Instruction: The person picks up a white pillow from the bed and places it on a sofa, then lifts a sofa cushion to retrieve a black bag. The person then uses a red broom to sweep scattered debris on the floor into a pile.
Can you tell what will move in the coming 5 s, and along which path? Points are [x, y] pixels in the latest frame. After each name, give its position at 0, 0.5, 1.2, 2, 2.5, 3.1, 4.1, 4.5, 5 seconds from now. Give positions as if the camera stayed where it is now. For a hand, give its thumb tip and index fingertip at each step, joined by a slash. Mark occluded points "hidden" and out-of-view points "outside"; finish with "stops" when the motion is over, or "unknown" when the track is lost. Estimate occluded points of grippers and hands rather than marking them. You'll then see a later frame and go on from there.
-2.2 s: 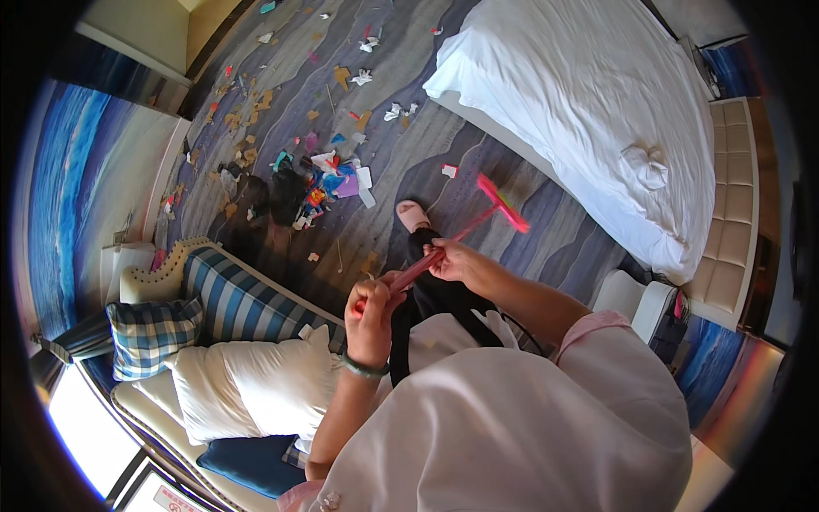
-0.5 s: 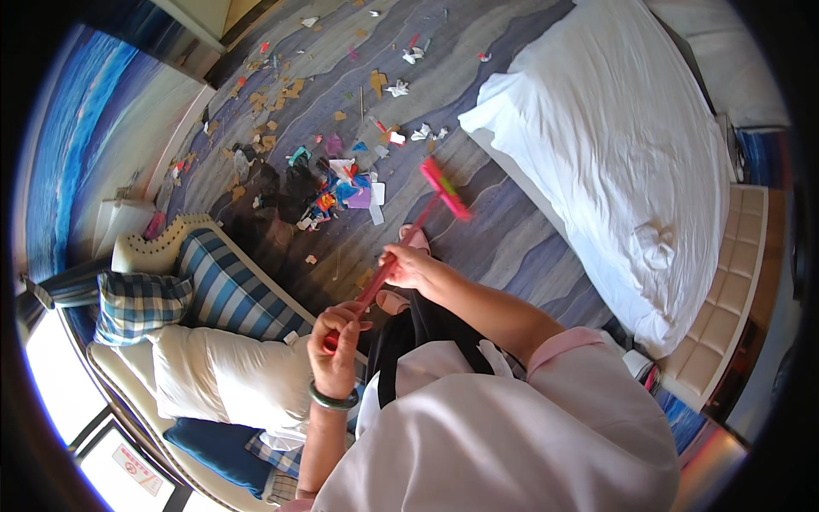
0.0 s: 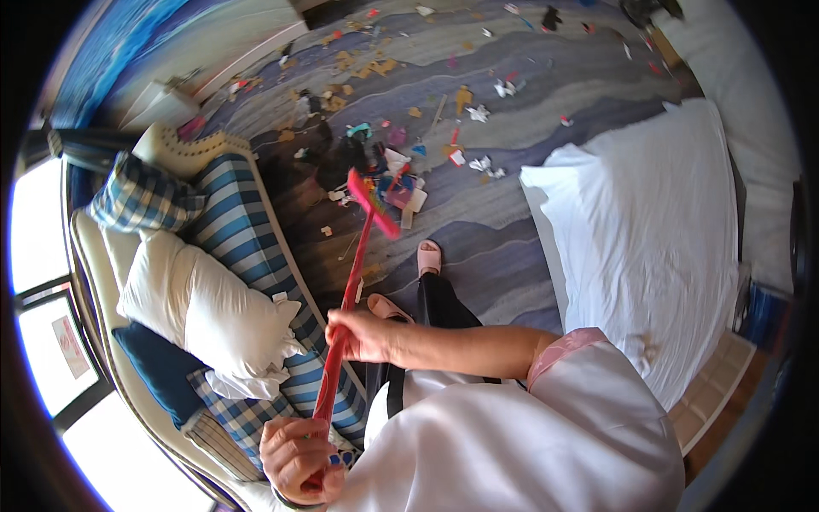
red broom: [354, 279] [323, 369] [299, 383] [233, 228] [213, 233] [222, 222] [281, 131] [338, 195] [226, 118]
left hand: [343, 454]/[326, 458] [307, 416]/[314, 427] [292, 463]/[301, 468] [183, 311]/[193, 329] [157, 285]/[165, 298] [142, 301]/[138, 305] [231, 255]/[205, 241] [245, 225]/[237, 217] [175, 198]/[164, 183]
right hand: [328, 314]/[331, 323] [323, 351]/[331, 357] [306, 369]/[311, 377] [251, 241]/[257, 251] [235, 244]/[240, 252] [254, 234]/[254, 241] [275, 134]/[271, 146] [341, 193]/[336, 198] [235, 124]/[235, 132]

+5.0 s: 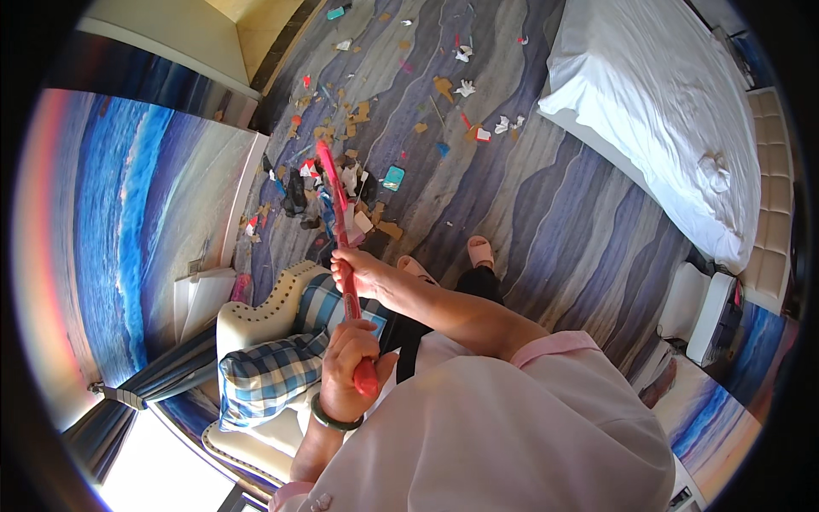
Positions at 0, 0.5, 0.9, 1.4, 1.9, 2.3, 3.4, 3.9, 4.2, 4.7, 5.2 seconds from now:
red broom: [343, 250] [439, 271] [362, 271] [464, 292] [508, 304] [431, 279] [465, 278] [590, 336] [601, 337] [526, 272] [531, 189]
left hand: [389, 354]/[375, 352] [390, 349]/[381, 350] [356, 366]/[346, 368] [418, 382]/[409, 378] [486, 332]/[487, 328] [420, 392]/[412, 388] [480, 427]/[456, 423] [568, 380]/[575, 372] [593, 358]/[595, 350] [490, 349]/[493, 345] [503, 242]/[501, 236]
right hand: [334, 251]/[340, 257] [432, 269]/[433, 274] [352, 272]/[359, 279] [440, 286]/[439, 293] [485, 287]/[486, 292] [388, 272]/[389, 283] [401, 269]/[399, 275] [570, 321]/[562, 324] [588, 321]/[581, 323] [480, 261]/[478, 266] [504, 189]/[502, 195]

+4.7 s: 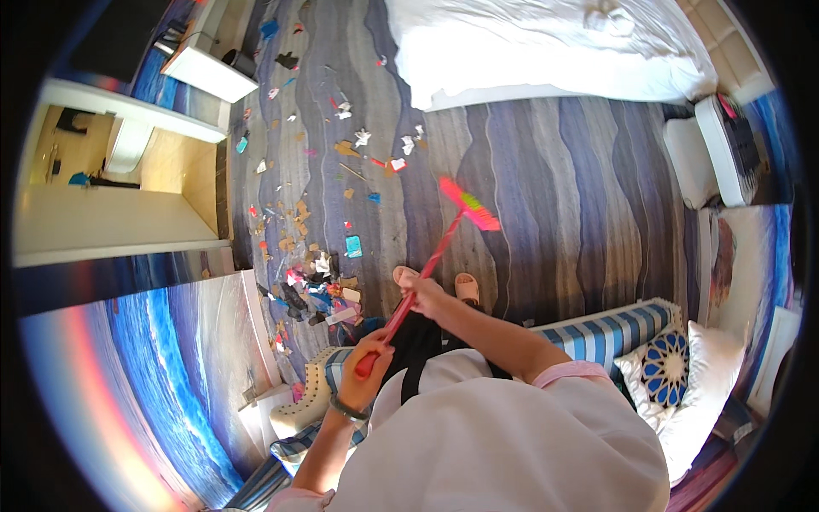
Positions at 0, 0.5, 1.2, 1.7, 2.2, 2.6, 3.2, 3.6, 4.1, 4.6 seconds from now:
red broom: [429, 268] [381, 202] [259, 253] [340, 197] [273, 233] [341, 200] [309, 197] [322, 214] [316, 203] [278, 244]
left hand: [391, 355]/[389, 351] [346, 268]/[340, 265] [245, 315]/[234, 312] [286, 252]/[288, 252] [264, 289]/[252, 290] [296, 252]/[292, 252] [275, 265]/[271, 265] [278, 268]/[281, 267] [276, 263]/[275, 264] [266, 301]/[254, 296]
right hand: [407, 280]/[408, 285] [389, 210]/[391, 216] [275, 276]/[279, 280] [361, 222]/[366, 222] [299, 255]/[304, 256] [365, 220]/[368, 221] [336, 223]/[340, 226] [342, 236]/[342, 236] [337, 226]/[339, 227] [303, 265]/[305, 265]

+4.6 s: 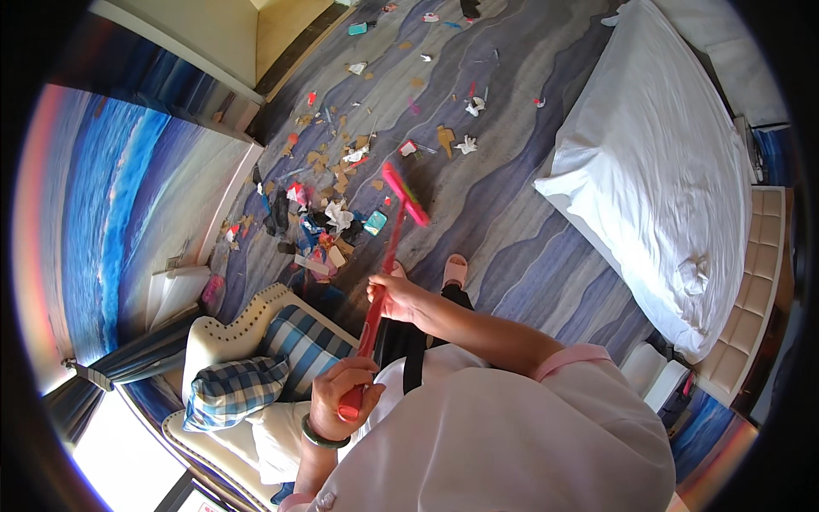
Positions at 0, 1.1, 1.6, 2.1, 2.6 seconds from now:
red broom: [384, 271] [441, 299] [347, 291] [510, 362] [557, 372]
left hand: [379, 386]/[371, 378] [406, 362]/[403, 353] [350, 402]/[342, 395] [488, 429]/[489, 426] [550, 436]/[556, 430]
right hand: [370, 278]/[373, 282] [442, 285]/[445, 292] [331, 287]/[335, 293] [499, 338]/[492, 347] [551, 339]/[546, 345]

